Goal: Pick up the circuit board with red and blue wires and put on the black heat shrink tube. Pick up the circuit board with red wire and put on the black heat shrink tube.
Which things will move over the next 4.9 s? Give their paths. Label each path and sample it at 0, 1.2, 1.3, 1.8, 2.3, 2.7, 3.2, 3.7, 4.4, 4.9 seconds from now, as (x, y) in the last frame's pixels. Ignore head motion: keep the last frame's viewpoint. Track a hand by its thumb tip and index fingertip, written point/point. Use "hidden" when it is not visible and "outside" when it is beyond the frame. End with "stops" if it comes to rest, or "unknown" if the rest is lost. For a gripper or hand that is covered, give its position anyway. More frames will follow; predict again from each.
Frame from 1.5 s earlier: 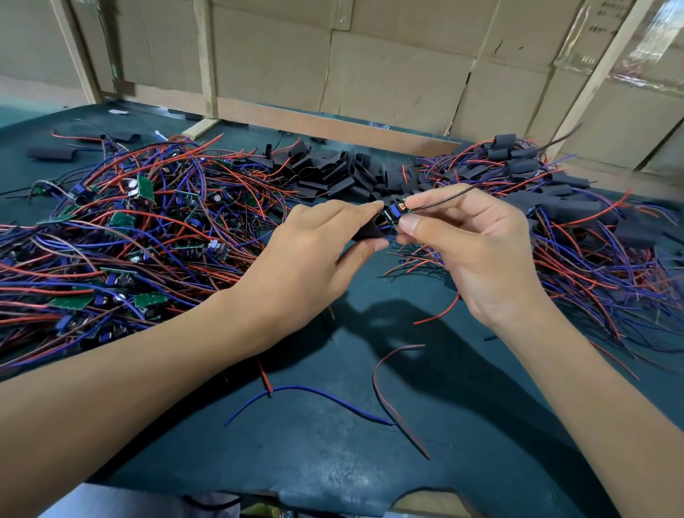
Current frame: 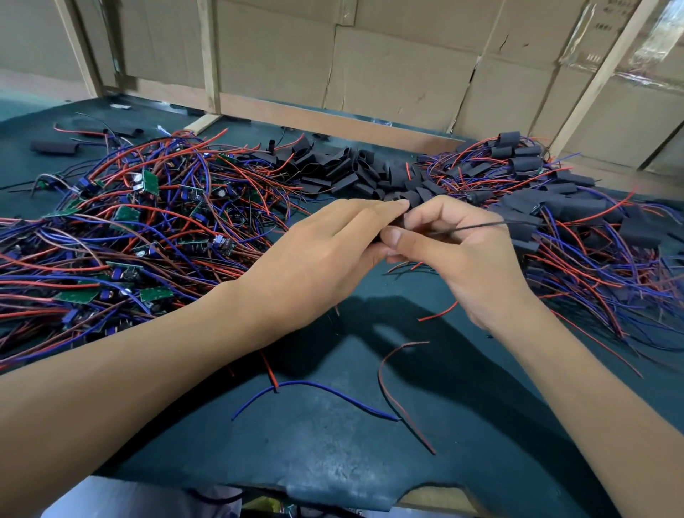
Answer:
small circuit board with wires: hidden hidden hidden hidden (376, 240) (410, 252) hidden hidden hidden hidden
left hand: (387, 243)/(387, 201) (317, 257)/(347, 245) (335, 244)/(364, 223) (407, 265)/(418, 226) (361, 240)/(347, 254) (391, 256)/(381, 251) (369, 240)/(365, 238) (358, 246)/(350, 253) (331, 214)/(316, 210) (360, 215)/(377, 174)
right hand: (386, 233)/(401, 230) (436, 232)/(414, 229) (399, 252)/(385, 242) (376, 280)/(366, 292) (457, 200)/(479, 175) (414, 210)/(441, 159) (417, 249)/(401, 248) (421, 257)/(403, 260) (368, 255)/(367, 263) (399, 236)/(397, 248)

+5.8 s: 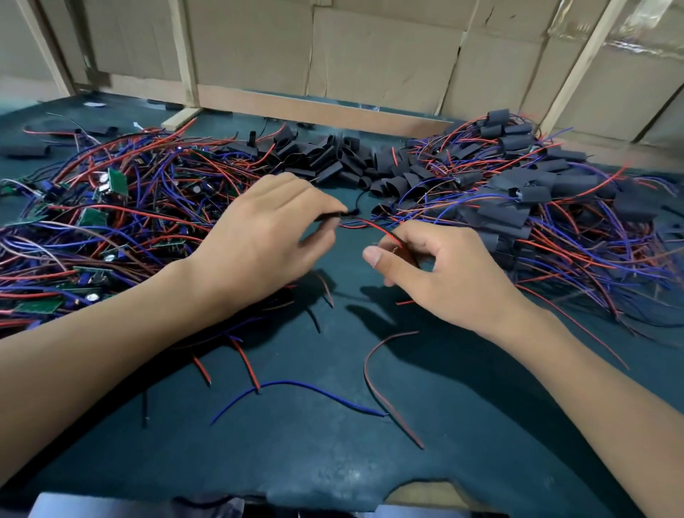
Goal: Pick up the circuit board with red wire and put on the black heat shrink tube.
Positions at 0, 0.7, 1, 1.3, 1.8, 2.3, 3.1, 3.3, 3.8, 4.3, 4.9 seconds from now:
small circuit board with wires: hidden (429, 222) (393, 209) (382, 218) (375, 228) (368, 232) (373, 235) (373, 236) hidden hidden hidden
black heat shrink tube: (336, 215) (329, 204) (340, 209) (354, 219) (354, 237) (343, 231) (355, 240) (359, 243) (364, 241) (427, 236) (514, 228)
left hand: (330, 210)/(332, 203) (316, 207)/(327, 185) (331, 206)/(338, 190) (337, 218)/(342, 208) (359, 258)/(337, 231) (354, 240)/(360, 208) (359, 251)/(373, 206) (359, 253)/(374, 207) (370, 260)/(381, 195) (269, 221)/(252, 226) (360, 260)/(362, 238)
right hand: (371, 253)/(385, 268) (438, 208)/(431, 219) (410, 214)/(413, 205) (402, 218)/(401, 209) (397, 219)/(396, 207) (390, 231)/(378, 216) (387, 232)/(382, 236) (380, 238)/(380, 237) (372, 245)/(377, 238) (567, 161)/(572, 145) (401, 251)/(383, 245)

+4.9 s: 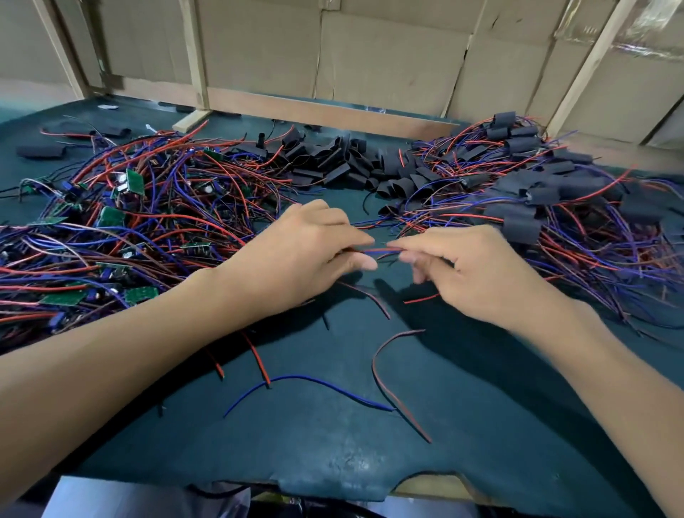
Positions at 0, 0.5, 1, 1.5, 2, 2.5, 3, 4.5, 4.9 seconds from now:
small circuit board with wires: hidden (397, 224) hidden hidden hidden hidden hidden (469, 229) (461, 221)
black heat shrink tube: hidden hidden hidden hidden hidden (360, 175) (385, 223) (336, 209) (331, 211)
left hand: (369, 259)/(370, 237) (352, 223)/(344, 225) (329, 212)/(318, 219) (337, 171)/(321, 179) (349, 186)/(340, 170) (365, 193)/(358, 178) (383, 243)/(378, 214) (330, 206)/(320, 205) (344, 218)/(329, 195)
right hand: (409, 251)/(391, 244) (430, 229)/(450, 175) (389, 274)/(389, 276) (438, 274)/(392, 246) (396, 267)/(384, 267) (412, 217)/(413, 246) (414, 217)/(421, 248) (429, 224)/(455, 227) (461, 236)/(412, 215)

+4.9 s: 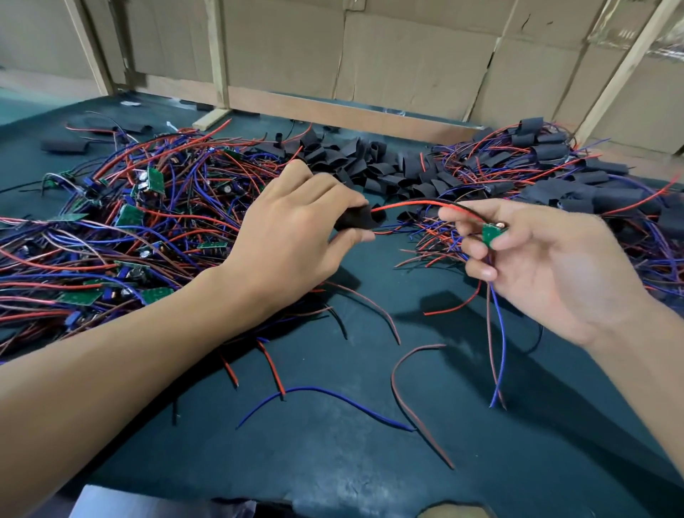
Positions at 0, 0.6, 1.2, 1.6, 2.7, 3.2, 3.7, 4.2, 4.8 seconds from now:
small circuit board with wires: (492, 233) (425, 237) (416, 240) hidden hidden hidden hidden hidden hidden
black heat shrink tube: (356, 218) (383, 233) (389, 241) (444, 224) (563, 190) stops
left hand: (367, 224)/(352, 200) (388, 241)/(376, 207) (398, 248)/(382, 215) (391, 257)/(376, 220) (404, 260)/(414, 226) (411, 276)/(424, 249) (373, 267)/(369, 260) (382, 266)/(378, 261) (384, 259)/(382, 255)
right hand: (492, 249)/(439, 225) (438, 248)/(436, 252) (428, 250)/(422, 232) (478, 219)/(474, 208) (382, 319)/(398, 310) (373, 327)/(385, 326) (485, 245)/(469, 203) (390, 289)/(379, 265) (412, 287)/(401, 266)

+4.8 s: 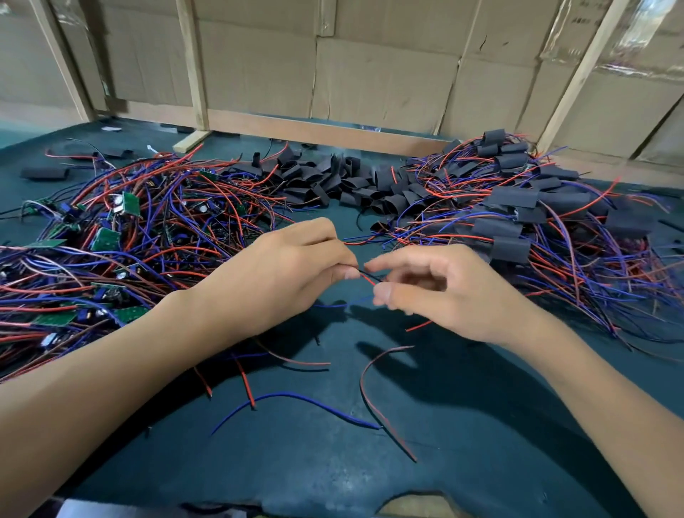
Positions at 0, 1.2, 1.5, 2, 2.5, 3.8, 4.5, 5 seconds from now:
small circuit board with wires: hidden hidden hidden hidden hidden (432, 225) (409, 250) (396, 241)
black heat shrink tube: hidden hidden hidden hidden (349, 230) (309, 214) (343, 228) (343, 234)
left hand: (351, 267)/(350, 264) (312, 202)/(308, 204) (322, 219)/(314, 208) (318, 207)/(323, 200) (381, 234)/(358, 239) (331, 209)/(309, 204) (379, 252)/(324, 211) (374, 283)/(327, 215)
right hand: (378, 293)/(368, 274) (398, 245)/(401, 259) (401, 244)/(401, 259) (401, 247)/(401, 261) (398, 238)/(394, 250) (420, 242)/(430, 221) (388, 263)/(389, 232) (385, 248)/(394, 235)

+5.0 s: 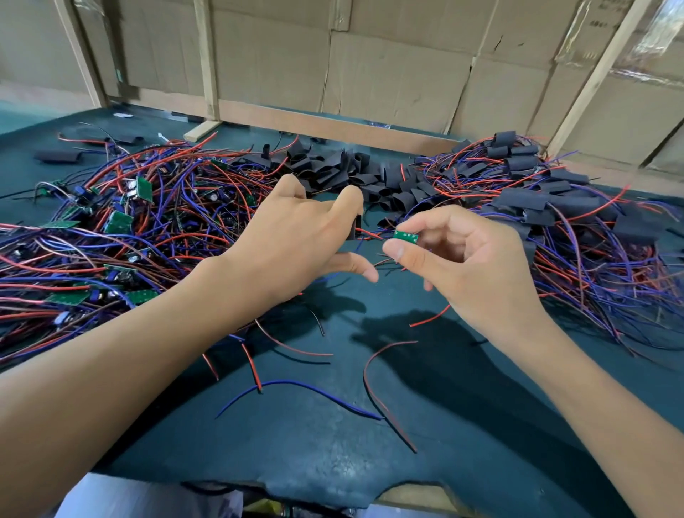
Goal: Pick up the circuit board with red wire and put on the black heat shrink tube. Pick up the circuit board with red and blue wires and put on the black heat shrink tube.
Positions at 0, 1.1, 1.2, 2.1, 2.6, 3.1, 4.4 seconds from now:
small circuit board with wires: (405, 237) (382, 240) (381, 239) (378, 249) (376, 253) hidden hidden
black heat shrink tube: (352, 229) (366, 245) (366, 245) (368, 254) (367, 254) hidden hidden
left hand: (381, 277)/(336, 209) (399, 290)/(351, 230) (398, 290)/(352, 230) (400, 294)/(356, 243) (399, 270)/(362, 231) (379, 262)/(365, 234) (350, 272)/(337, 266)
right hand: (394, 243)/(403, 230) (399, 243)/(398, 236) (397, 240)/(396, 234) (381, 256)/(387, 247) (379, 262)/(384, 251) (366, 272)/(369, 256) (427, 240)/(416, 233)

